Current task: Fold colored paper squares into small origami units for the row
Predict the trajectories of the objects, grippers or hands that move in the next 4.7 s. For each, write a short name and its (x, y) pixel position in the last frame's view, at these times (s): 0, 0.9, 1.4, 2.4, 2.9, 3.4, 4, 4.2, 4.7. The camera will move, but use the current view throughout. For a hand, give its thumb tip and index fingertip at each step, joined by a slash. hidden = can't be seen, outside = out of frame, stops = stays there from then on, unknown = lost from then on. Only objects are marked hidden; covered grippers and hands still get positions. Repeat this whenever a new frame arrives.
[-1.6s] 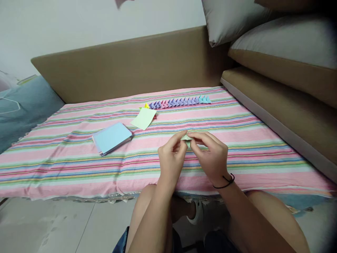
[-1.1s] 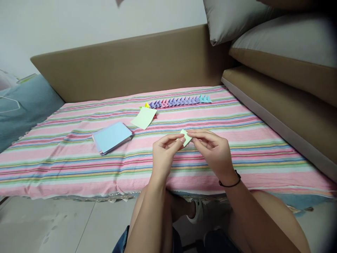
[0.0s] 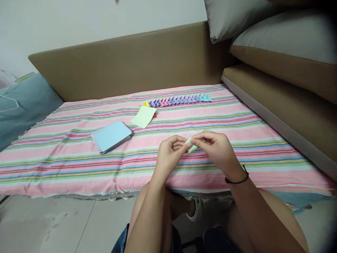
folded light green origami paper: (191, 145) (188, 142) (189, 142) (191, 138) (192, 140) (188, 137) (191, 140) stops
left hand: (195, 144)/(190, 144) (191, 140)/(190, 137) (189, 140)/(190, 140) (184, 139)/(184, 138) (192, 150)/(189, 146) (184, 144)/(185, 146) (187, 146)/(191, 145) (189, 146)/(193, 145) (193, 143)/(190, 143)
right hand: (192, 139)/(190, 142) (190, 140)/(189, 139) (193, 141)/(189, 141) (199, 135)/(195, 130) (202, 137)/(201, 130) (200, 143)/(195, 141) (203, 143)/(195, 147) (203, 142)/(194, 147) (197, 139)/(199, 138)

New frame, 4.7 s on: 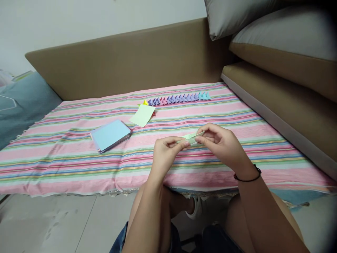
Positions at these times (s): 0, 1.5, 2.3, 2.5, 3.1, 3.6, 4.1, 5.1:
folded light green origami paper: (191, 138) (190, 139) (190, 139) (189, 138) (189, 142) (181, 132) (177, 134) (188, 139)
left hand: (191, 142)/(188, 141) (191, 144)/(189, 143) (185, 138)/(185, 135) (187, 141)/(184, 141) (180, 136)/(179, 144) (184, 136)/(181, 129) (181, 135)/(175, 132) (186, 142)/(179, 136)
right hand: (196, 138)/(197, 137) (200, 140)/(198, 144) (193, 133)/(200, 139) (195, 132)/(199, 138) (196, 139)/(197, 146) (188, 139)/(188, 142) (186, 138)/(188, 141) (196, 139)/(200, 141)

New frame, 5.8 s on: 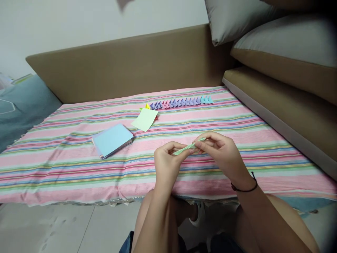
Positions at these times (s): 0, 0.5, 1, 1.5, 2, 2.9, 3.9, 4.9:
folded light green origami paper: (189, 147) (193, 144) (188, 147) (190, 148) (192, 141) (195, 147) (189, 151) (188, 140)
left hand: (195, 150)/(189, 149) (192, 148)/(190, 143) (196, 150)/(192, 139) (196, 148)/(193, 148) (192, 145)/(188, 144) (190, 153)/(200, 157) (191, 147)/(188, 147) (177, 137)/(178, 137)
right hand: (195, 144)/(196, 143) (201, 138)/(199, 137) (198, 143)/(197, 142) (194, 149)/(196, 149) (200, 144)/(196, 143) (202, 151)/(195, 151) (192, 149)/(191, 150) (202, 142)/(196, 142)

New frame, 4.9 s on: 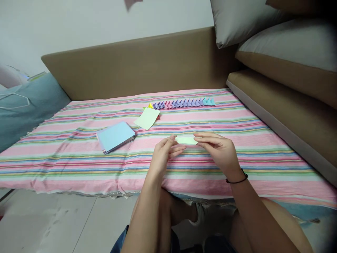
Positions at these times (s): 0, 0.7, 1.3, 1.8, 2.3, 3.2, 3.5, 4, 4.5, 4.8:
folded light green origami paper: (186, 139) (183, 145) (180, 154) (179, 152) (178, 153) (181, 159) (182, 159) (181, 160) (182, 153) (181, 154)
left hand: (176, 135)/(177, 136) (176, 141)/(179, 141) (178, 149)/(175, 145) (177, 147)/(174, 144) (173, 148)/(175, 150) (178, 154)/(179, 157) (179, 153)/(180, 156) (179, 154)/(179, 157) (180, 150)/(180, 151) (185, 153)/(184, 153)
right hand: (199, 142)/(194, 141) (190, 148)/(187, 144) (186, 155)/(182, 156) (183, 156)/(183, 155) (184, 157)/(182, 158) (190, 160)/(189, 166) (189, 162)/(188, 166) (188, 164)/(190, 169) (187, 160)/(191, 165) (184, 160)/(184, 156)

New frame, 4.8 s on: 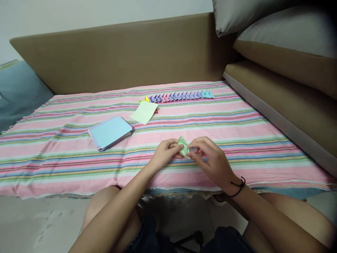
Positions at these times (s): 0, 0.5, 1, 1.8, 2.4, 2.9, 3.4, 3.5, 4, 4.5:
folded light green origami paper: (184, 147) (186, 152) (184, 150) (191, 153) (191, 153) (189, 155) (189, 156) (189, 157) (188, 155) (179, 146)
left hand: (188, 146)/(186, 146) (194, 157)/(193, 147) (190, 156)/(192, 150) (188, 148)/(197, 146) (188, 151)/(189, 150) (188, 152)/(186, 151) (187, 153)/(184, 152) (188, 153)/(184, 152) (187, 154)/(184, 150) (182, 150)/(179, 144)
right hand: (188, 153)/(188, 149) (190, 149)/(188, 151) (187, 147)/(188, 144) (189, 148)/(190, 145) (189, 147)/(186, 148) (185, 150)/(185, 150) (185, 152)/(184, 151) (185, 152)/(183, 150) (184, 150)/(185, 146) (181, 154)/(182, 146)

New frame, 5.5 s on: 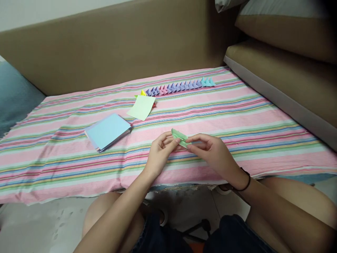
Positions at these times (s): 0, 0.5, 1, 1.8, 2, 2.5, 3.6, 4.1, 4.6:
folded light green origami paper: (181, 138) (185, 143) (184, 142) (180, 148) (179, 148) (185, 141) (183, 144) (183, 146) (178, 140)
left hand: (182, 139)/(181, 133) (183, 141)/(188, 133) (181, 146)/(178, 132) (177, 145)/(180, 146) (176, 145)/(178, 148) (180, 144)/(183, 138) (180, 143)/(182, 143) (180, 141)/(178, 139) (171, 135)/(174, 135)
right hand: (187, 146)/(186, 142) (187, 147)/(187, 138) (189, 145)/(186, 140) (186, 151)/(182, 153) (185, 152)/(183, 155) (189, 141)/(183, 142) (188, 143)/(179, 136) (188, 135)/(183, 139) (189, 138)/(189, 139)

